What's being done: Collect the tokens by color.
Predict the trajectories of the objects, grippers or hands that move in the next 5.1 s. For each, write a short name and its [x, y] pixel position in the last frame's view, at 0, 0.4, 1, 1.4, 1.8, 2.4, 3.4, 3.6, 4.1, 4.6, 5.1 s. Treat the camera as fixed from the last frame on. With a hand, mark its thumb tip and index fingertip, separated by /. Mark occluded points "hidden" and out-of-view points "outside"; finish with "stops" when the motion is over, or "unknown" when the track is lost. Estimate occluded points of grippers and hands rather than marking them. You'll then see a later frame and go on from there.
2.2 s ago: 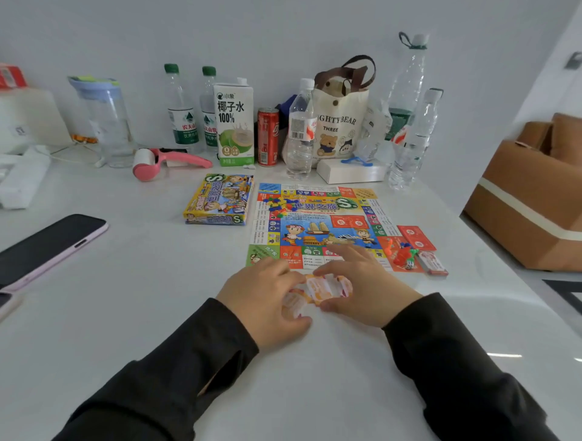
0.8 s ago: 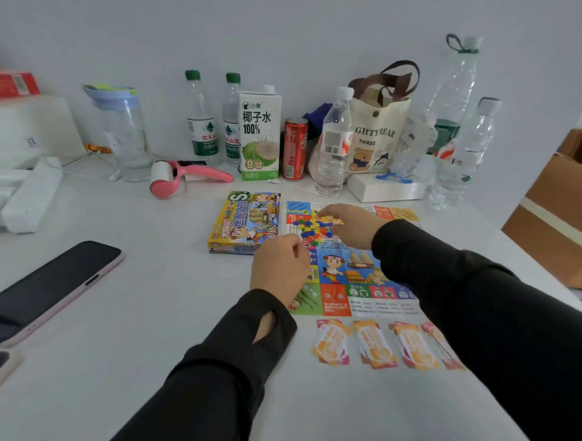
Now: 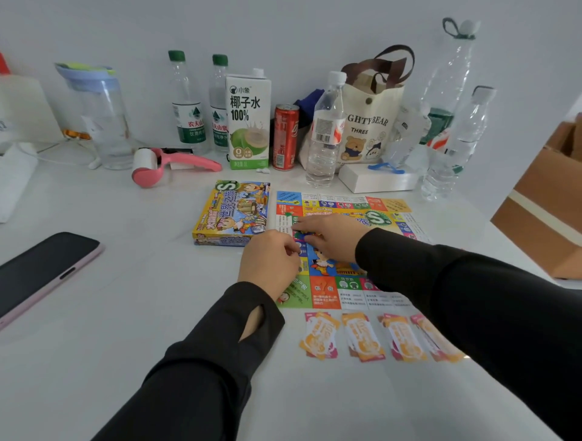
pile of small multicolored plastic tokens: [329, 250] [340, 264] [344, 263] [346, 262] [348, 261] [342, 264] [341, 262] [342, 262] [341, 263] [345, 261] [345, 261]
small red plastic tokens: hidden hidden hidden hidden hidden hidden hidden hidden hidden [351, 260] [360, 251]
left hand: [293, 246]/[299, 244] [290, 245]/[297, 244] [280, 239]/[288, 245] [281, 238]/[285, 244] [284, 233]/[294, 238] [290, 237]/[297, 240] [346, 269]/[335, 253] [347, 265]/[335, 253] [334, 252]/[338, 246] [334, 253]/[337, 247] [332, 253]/[333, 249]
right hand: [302, 235]/[289, 222] [336, 254]/[317, 243] [289, 217]/[276, 209] [308, 255]/[294, 236] [338, 225]/[319, 214] [339, 242]/[319, 228] [357, 269]/[348, 265] [354, 264]/[345, 255] [345, 260]/[339, 244] [347, 256]/[341, 252] [361, 243]/[354, 246]

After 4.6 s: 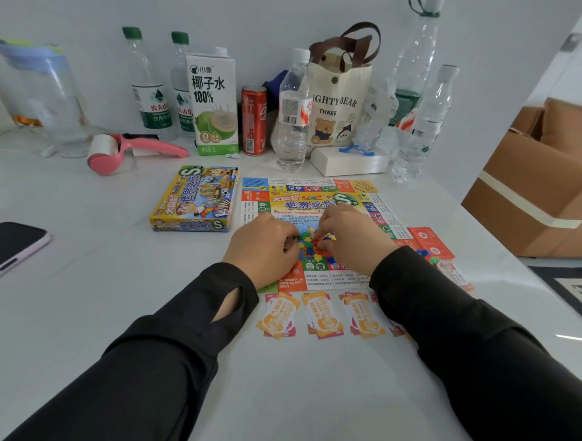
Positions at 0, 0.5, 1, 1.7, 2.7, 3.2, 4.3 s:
small red plastic tokens: [317, 241] [325, 232] [385, 237] [407, 265] hidden hidden hidden
left hand: [298, 234]/[303, 229] [296, 234]/[299, 231] [319, 232]/[327, 229] [334, 252]/[339, 243] [286, 231]/[299, 234] [287, 231]/[296, 234] [288, 230]/[295, 231]
right hand: [313, 237]/[308, 234] [325, 223]/[320, 227] [390, 231]/[381, 234] [408, 258]/[397, 254] [338, 237]/[323, 227] [322, 248]/[312, 243] [324, 241]/[321, 241]

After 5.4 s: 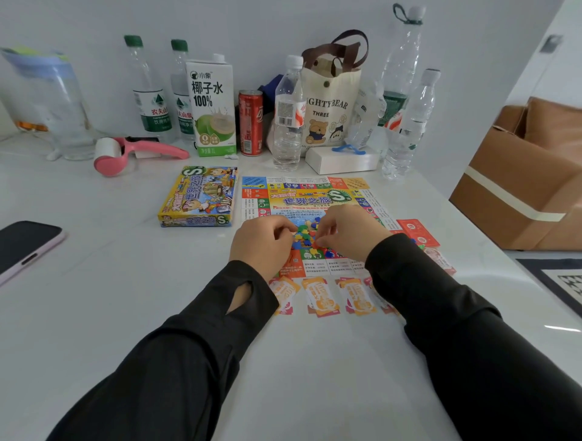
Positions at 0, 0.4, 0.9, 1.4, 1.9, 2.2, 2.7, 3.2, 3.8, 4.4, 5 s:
small red plastic tokens: [316, 244] [314, 245] [338, 235] [386, 249] [386, 251] [382, 248] hidden hidden hidden hidden hidden
right hand: [312, 238]/[314, 241] [310, 241]/[309, 240] [334, 236]/[338, 236] [382, 244]/[378, 241] [387, 243]/[376, 245] [386, 241]/[369, 241] [360, 230]/[345, 231] [325, 239]/[313, 237] [317, 236]/[316, 236] [323, 240]/[317, 239] [316, 243]/[317, 237]

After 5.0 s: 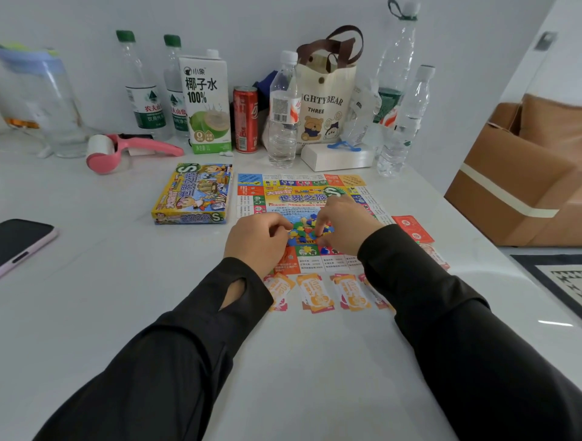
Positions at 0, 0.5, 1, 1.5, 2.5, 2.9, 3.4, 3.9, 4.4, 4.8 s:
small red plastic tokens: hidden hidden hidden hidden [322, 241] [322, 243] [327, 246] [313, 233] [307, 231] [307, 231]
left hand: [282, 221]/[291, 223] [290, 225]/[298, 225] [310, 223]/[312, 221] [311, 223]/[311, 224] [308, 223]/[305, 222] [309, 223]/[306, 220] [311, 227]/[307, 227] [289, 214]/[293, 221] [286, 209]/[290, 214] [285, 209]/[289, 214]
right hand: [311, 240]/[312, 234] [316, 238]/[313, 237] [338, 217]/[325, 208] [333, 223]/[326, 219] [319, 240]/[319, 240] [319, 239]/[319, 240] [321, 249]/[325, 245] [306, 234]/[309, 233] [301, 236]/[301, 231] [300, 234]/[300, 228]

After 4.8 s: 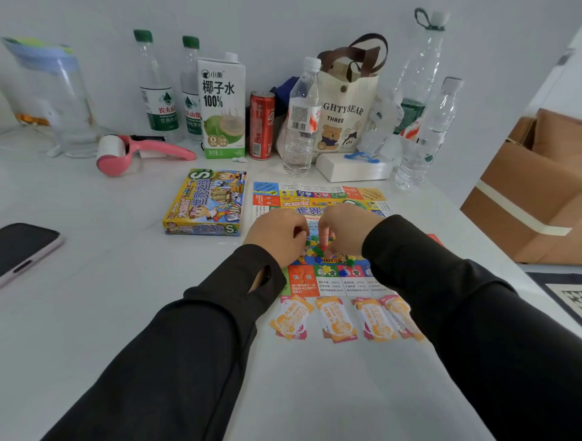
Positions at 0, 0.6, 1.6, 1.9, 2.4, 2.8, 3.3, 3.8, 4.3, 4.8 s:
small red plastic tokens: [325, 247] [328, 250] [406, 279] [408, 277] hidden hidden hidden hidden hidden hidden
left hand: [303, 223]/[306, 228] [302, 224]/[305, 228] [330, 223]/[333, 230] [313, 216]/[318, 219] [298, 218]/[305, 222] stops
right hand: [318, 251]/[317, 244] [321, 246]/[320, 245] [398, 275]/[401, 271] [399, 250]/[389, 255] [324, 246]/[321, 243] [316, 248]/[319, 245] [316, 247]/[325, 248] [349, 229]/[333, 232] [335, 240]/[328, 241] [336, 245]/[325, 235]

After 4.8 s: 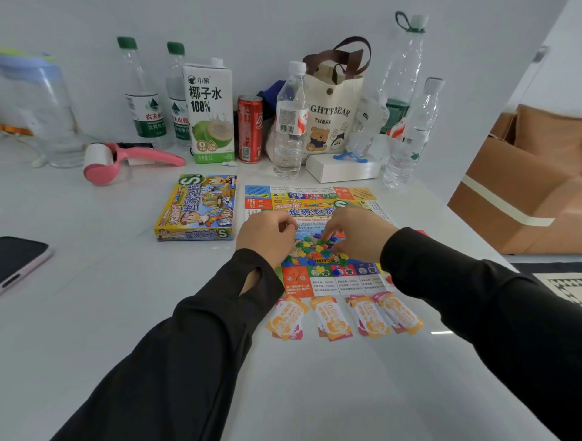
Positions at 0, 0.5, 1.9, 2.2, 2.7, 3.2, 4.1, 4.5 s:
left hand: [289, 219]/[296, 223] [289, 219]/[296, 224] [321, 255]/[318, 252] [327, 247]/[322, 246] [329, 245]/[316, 249] [320, 237]/[313, 244] [314, 242]/[316, 243] [323, 247]/[317, 249]
right hand: [328, 244]/[317, 236] [321, 240]/[314, 232] [317, 238]/[322, 233] [321, 234]/[323, 234] [344, 205]/[340, 212] [358, 213]/[342, 210] [364, 216]/[351, 210] [328, 246]/[323, 246]

